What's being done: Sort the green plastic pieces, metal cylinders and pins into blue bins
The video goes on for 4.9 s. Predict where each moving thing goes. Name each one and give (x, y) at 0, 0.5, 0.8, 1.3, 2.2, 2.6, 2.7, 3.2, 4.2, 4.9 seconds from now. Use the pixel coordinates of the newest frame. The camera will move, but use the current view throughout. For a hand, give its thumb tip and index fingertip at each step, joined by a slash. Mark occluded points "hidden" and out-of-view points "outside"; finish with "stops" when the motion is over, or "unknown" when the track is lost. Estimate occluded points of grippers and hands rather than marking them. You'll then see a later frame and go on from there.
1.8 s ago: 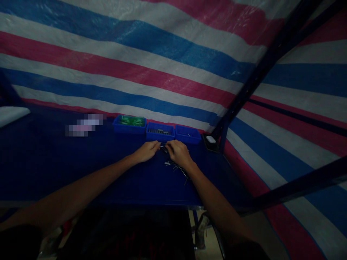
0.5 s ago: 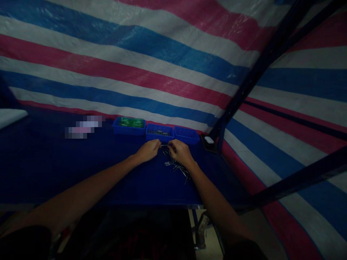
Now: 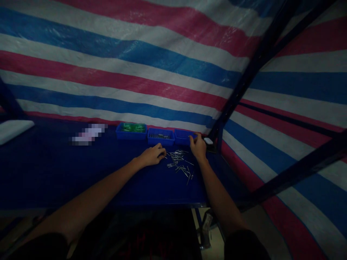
thin metal pin: hidden (165, 149) (165, 149) (170, 143) hidden hidden hidden hidden hidden hidden
left hand: (163, 156)/(165, 156) (162, 148)/(164, 146) (163, 148)/(165, 146) (162, 146)/(165, 144) (163, 150)/(163, 153) (163, 145)/(164, 147) (162, 145)/(163, 145) (171, 161)/(172, 158) (164, 146)/(163, 153) (167, 152)/(165, 156)
right hand: (190, 136)/(193, 134) (169, 150)/(168, 149) (168, 150)/(167, 149) (177, 142)/(175, 144) (169, 149)/(168, 146) (168, 150)/(167, 149) (168, 149)/(166, 149) (188, 137)/(191, 133) (168, 150)/(167, 150) (181, 140)/(183, 135)

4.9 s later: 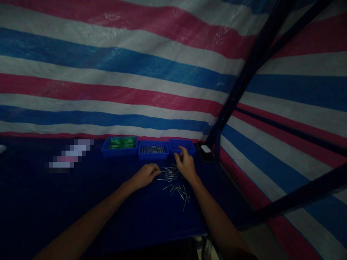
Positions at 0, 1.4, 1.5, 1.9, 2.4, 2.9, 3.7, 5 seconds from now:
thin metal pin: (164, 171) (160, 161) (158, 164) (161, 163) hidden hidden hidden hidden
right hand: (176, 155)/(177, 148) (165, 160)/(163, 164) (162, 162)/(161, 163) (168, 161)/(167, 166) (166, 163)/(166, 158) (161, 176)/(160, 174) (187, 136)/(191, 131) (179, 147)/(182, 146)

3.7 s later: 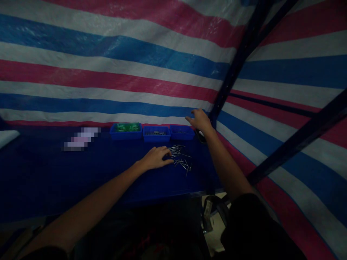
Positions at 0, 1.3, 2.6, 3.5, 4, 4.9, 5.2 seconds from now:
pile of thin metal pins: (180, 157) (180, 157) (157, 151) (164, 153) stops
left hand: (172, 160)/(170, 157) (172, 154)/(172, 147) (151, 153)/(152, 151) (152, 149)/(153, 148) (150, 151)/(149, 151) (144, 145)/(143, 147) (146, 146)/(147, 144)
right hand: (186, 117)/(190, 113) (179, 129)/(181, 129) (156, 147)/(157, 145) (164, 142)/(168, 138) (167, 141)/(168, 141) (184, 132)/(181, 138) (167, 137)/(167, 140)

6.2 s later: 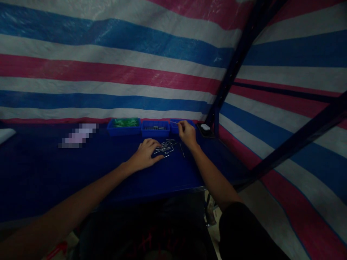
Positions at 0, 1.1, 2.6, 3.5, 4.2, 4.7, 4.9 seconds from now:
thin metal pin: hidden (151, 143) (174, 121) hidden hidden hidden hidden
left hand: (162, 156)/(161, 148) (147, 138)/(146, 134) (159, 152)/(160, 149) (153, 137)/(153, 134) (152, 133)/(152, 136) (152, 146)/(152, 144) (150, 146)/(151, 147)
right hand: (178, 124)/(178, 124) (154, 145)/(153, 144) (176, 123)/(175, 124) (156, 140)/(157, 131) (159, 137)/(158, 137) (177, 126)/(180, 122) (161, 137)/(162, 131)

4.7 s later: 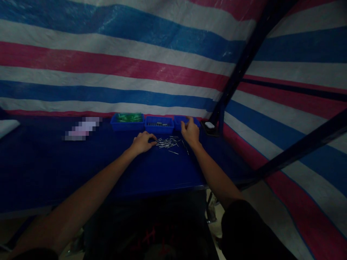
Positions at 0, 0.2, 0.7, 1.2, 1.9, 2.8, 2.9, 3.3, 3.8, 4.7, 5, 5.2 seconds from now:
thin metal pin: hidden (158, 142) (158, 142) (158, 132) (189, 123) hidden hidden hidden hidden hidden hidden hidden
thin metal pin: hidden hidden hidden hidden hidden (159, 140) (159, 139) (158, 135) (179, 117) hidden hidden hidden
left hand: (156, 142)/(156, 140) (154, 142)/(155, 143) (154, 142)/(154, 144) (154, 131)/(156, 129) (157, 146)/(156, 148) (159, 142)/(157, 142) (158, 145)/(156, 143) (152, 136)/(153, 139) (158, 138)/(157, 141) (154, 137)/(154, 143) (154, 134)/(155, 139) (155, 134)/(156, 139)
right hand: (182, 122)/(185, 118) (166, 133)/(166, 127) (163, 136)/(162, 133) (162, 134)/(161, 133) (189, 123)/(189, 123) (186, 119)/(185, 118) (189, 122)/(191, 117) (163, 135)/(161, 133) (183, 120)/(181, 121) (163, 138)/(161, 136) (162, 136)/(161, 135) (164, 135)/(162, 134)

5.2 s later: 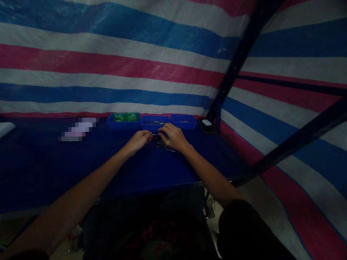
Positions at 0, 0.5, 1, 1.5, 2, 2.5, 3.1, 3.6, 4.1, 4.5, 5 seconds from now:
thin metal pin: hidden hidden hidden (156, 133) (185, 114) hidden hidden hidden hidden hidden hidden
thin metal pin: hidden hidden hidden hidden hidden hidden (161, 139) (155, 135) (167, 122) hidden hidden
left hand: (152, 133)/(152, 138) (155, 135)/(156, 140) (158, 142)/(157, 143) (151, 131)/(152, 137) (158, 141)/(157, 139) (151, 133)/(152, 140) (158, 140)/(157, 141) (151, 133)/(151, 137) (153, 133)/(152, 137) (151, 138)/(152, 141) (153, 133)/(153, 130)
right hand: (160, 134)/(158, 133) (165, 126)/(164, 129) (174, 124)/(175, 123) (159, 132)/(158, 130) (186, 114)/(188, 116) (157, 136)/(158, 135) (181, 122)/(185, 117) (159, 135)/(159, 131) (170, 123)/(169, 124) (183, 120)/(184, 120) (161, 134)/(161, 135)

